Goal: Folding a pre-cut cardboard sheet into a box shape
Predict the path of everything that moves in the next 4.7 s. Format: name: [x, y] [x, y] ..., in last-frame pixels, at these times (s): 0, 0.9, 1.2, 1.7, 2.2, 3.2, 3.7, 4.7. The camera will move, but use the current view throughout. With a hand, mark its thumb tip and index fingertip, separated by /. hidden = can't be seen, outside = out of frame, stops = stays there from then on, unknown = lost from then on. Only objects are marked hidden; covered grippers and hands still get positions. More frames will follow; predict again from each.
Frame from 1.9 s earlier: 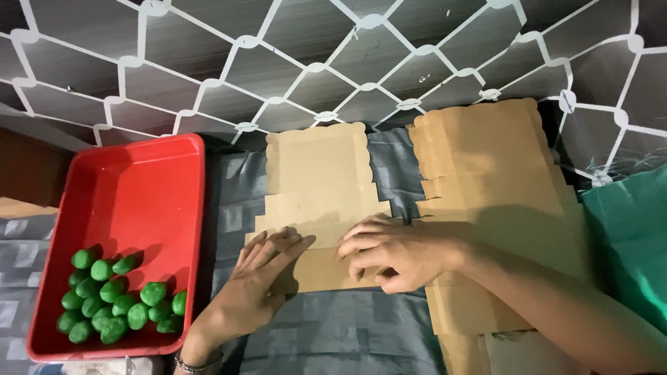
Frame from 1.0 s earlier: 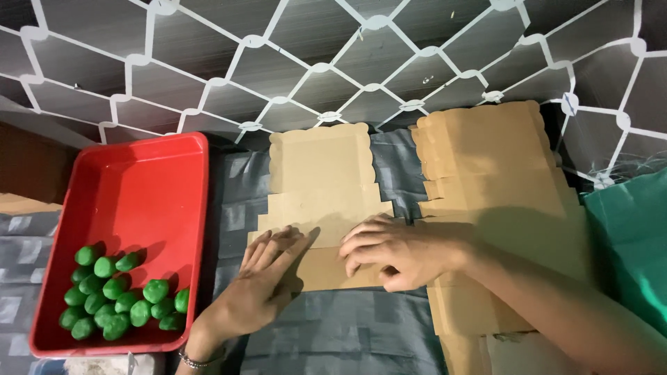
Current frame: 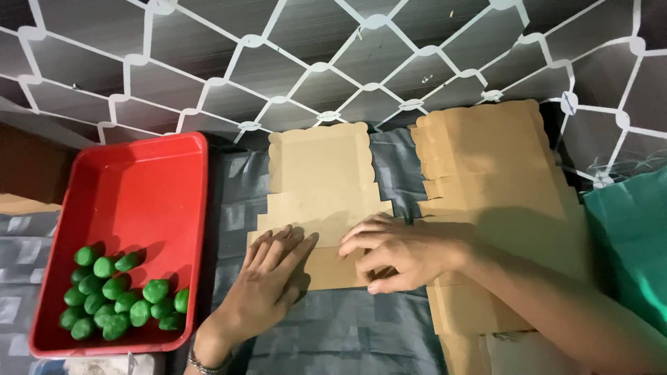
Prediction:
left hand: [298, 280]/[313, 237] [330, 281]/[316, 232] [343, 285]/[325, 229] [307, 276]/[315, 229] [306, 283]/[320, 229] [299, 281]/[314, 237] [299, 286]/[318, 235] [306, 286]/[317, 229]
right hand: [369, 289]/[380, 284] [367, 290]/[381, 285] [370, 290]/[365, 289] [369, 290]/[358, 290] [381, 271]/[374, 277] [369, 288]/[357, 293] [372, 285]/[359, 292] [369, 283]/[363, 292]

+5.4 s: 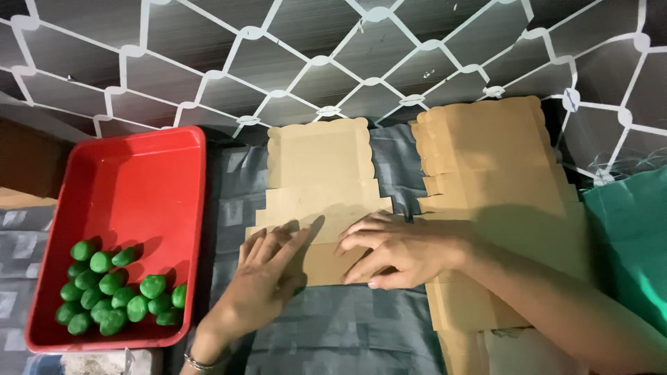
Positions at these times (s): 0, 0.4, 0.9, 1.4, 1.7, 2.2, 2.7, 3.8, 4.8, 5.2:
left hand: [297, 276]/[315, 224] [277, 278]/[305, 226] [281, 282]/[308, 229] [343, 280]/[319, 221] [319, 281]/[319, 229] [301, 279]/[316, 233] [294, 283]/[312, 234] [318, 279]/[306, 225] [290, 287]/[310, 233] [287, 276]/[305, 239]
right hand: [365, 282]/[348, 285] [383, 266]/[338, 276] [366, 280]/[338, 267] [367, 286]/[346, 277] [367, 289]/[348, 283] [368, 286]/[358, 290] [374, 285]/[372, 290] [367, 287]/[372, 280] [373, 273]/[356, 282] [380, 269]/[357, 279]

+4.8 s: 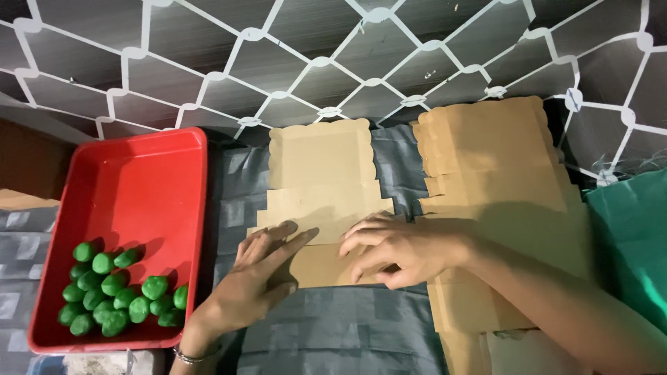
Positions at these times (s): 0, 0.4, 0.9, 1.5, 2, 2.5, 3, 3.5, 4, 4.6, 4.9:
left hand: [291, 288]/[311, 234] [288, 277]/[306, 240] [346, 275]/[324, 224] [290, 283]/[312, 231] [330, 284]/[320, 234] [323, 281]/[317, 236] [298, 273]/[313, 238] [312, 279]/[313, 238] [322, 282]/[314, 236] [282, 276]/[307, 239] [324, 275]/[311, 232]
right hand: [374, 273]/[357, 283] [381, 270]/[358, 280] [366, 279]/[344, 268] [364, 288]/[345, 284] [366, 288]/[353, 284] [369, 282]/[366, 289] [369, 285]/[379, 283] [370, 291]/[375, 288] [372, 292]/[361, 287] [368, 290]/[387, 278] [369, 285]/[351, 283]

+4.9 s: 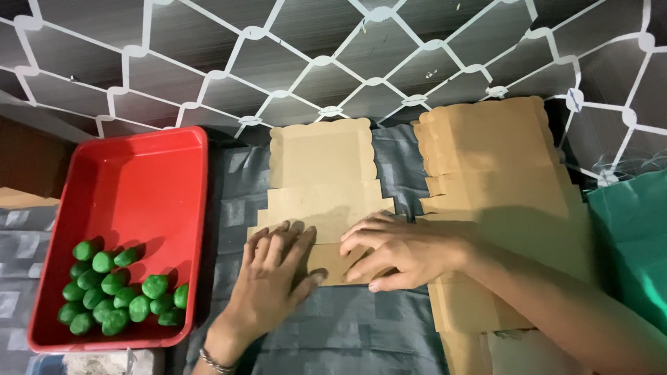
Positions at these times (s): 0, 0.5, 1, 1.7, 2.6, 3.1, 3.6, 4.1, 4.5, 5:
left hand: [324, 275]/[311, 231] [328, 277]/[314, 230] [326, 282]/[315, 231] [310, 278]/[321, 230] [306, 283]/[317, 228] [310, 273]/[302, 221] [346, 279]/[322, 218] [303, 282]/[312, 227] [317, 276]/[309, 223] [307, 282]/[306, 225]
right hand: [369, 285]/[351, 283] [369, 285]/[359, 283] [367, 285]/[364, 283] [368, 283]/[379, 279] [365, 275]/[349, 282] [367, 285]/[375, 281] [370, 288]/[361, 285] [369, 288]/[359, 284] [369, 285]/[379, 281] [365, 280]/[345, 258]

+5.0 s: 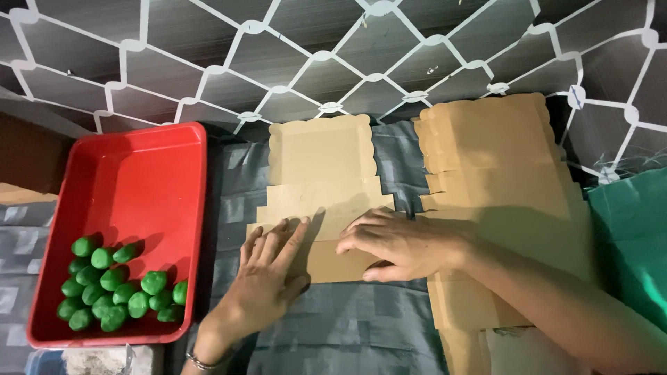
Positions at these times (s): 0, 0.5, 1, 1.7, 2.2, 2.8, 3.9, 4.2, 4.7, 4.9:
left hand: [306, 279]/[306, 222] [345, 275]/[312, 216] [285, 276]/[310, 223] [276, 286]/[307, 237] [292, 280]/[272, 211] [274, 251]/[276, 241] [266, 230]/[258, 206] [268, 231]/[256, 206] [271, 233]/[261, 203] [270, 232]/[255, 198]
right hand: [364, 277]/[344, 255] [380, 263]/[343, 256] [367, 283]/[353, 281] [373, 291]/[359, 269] [376, 273]/[358, 248] [406, 193]/[399, 150] [395, 162]/[390, 154] [382, 183]/[378, 178] [364, 225]/[356, 215] [364, 228]/[355, 214]

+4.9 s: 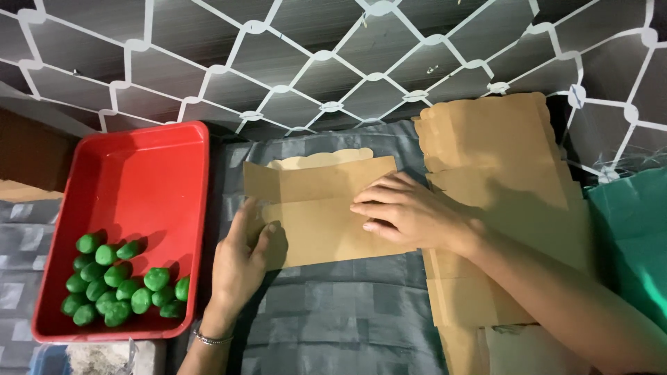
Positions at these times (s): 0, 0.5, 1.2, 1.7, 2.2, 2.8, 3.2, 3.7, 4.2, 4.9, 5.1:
left hand: [272, 229]/[257, 196] [308, 253]/[333, 217] [299, 251]/[307, 228] [305, 261]/[308, 225] [321, 270]/[333, 237] [314, 256]/[309, 213] [335, 254]/[302, 208] [297, 260]/[295, 212] [327, 251]/[295, 207] [326, 253]/[298, 207] [351, 259]/[309, 205]
right hand: [364, 226]/[355, 212] [364, 225]/[358, 215] [362, 224]/[356, 211] [361, 225]/[357, 211] [361, 275]/[346, 260] [365, 255]/[350, 250] [367, 254]/[339, 237] [365, 259]/[354, 260] [381, 243]/[338, 243] [364, 271]/[353, 253] [363, 276]/[351, 261]

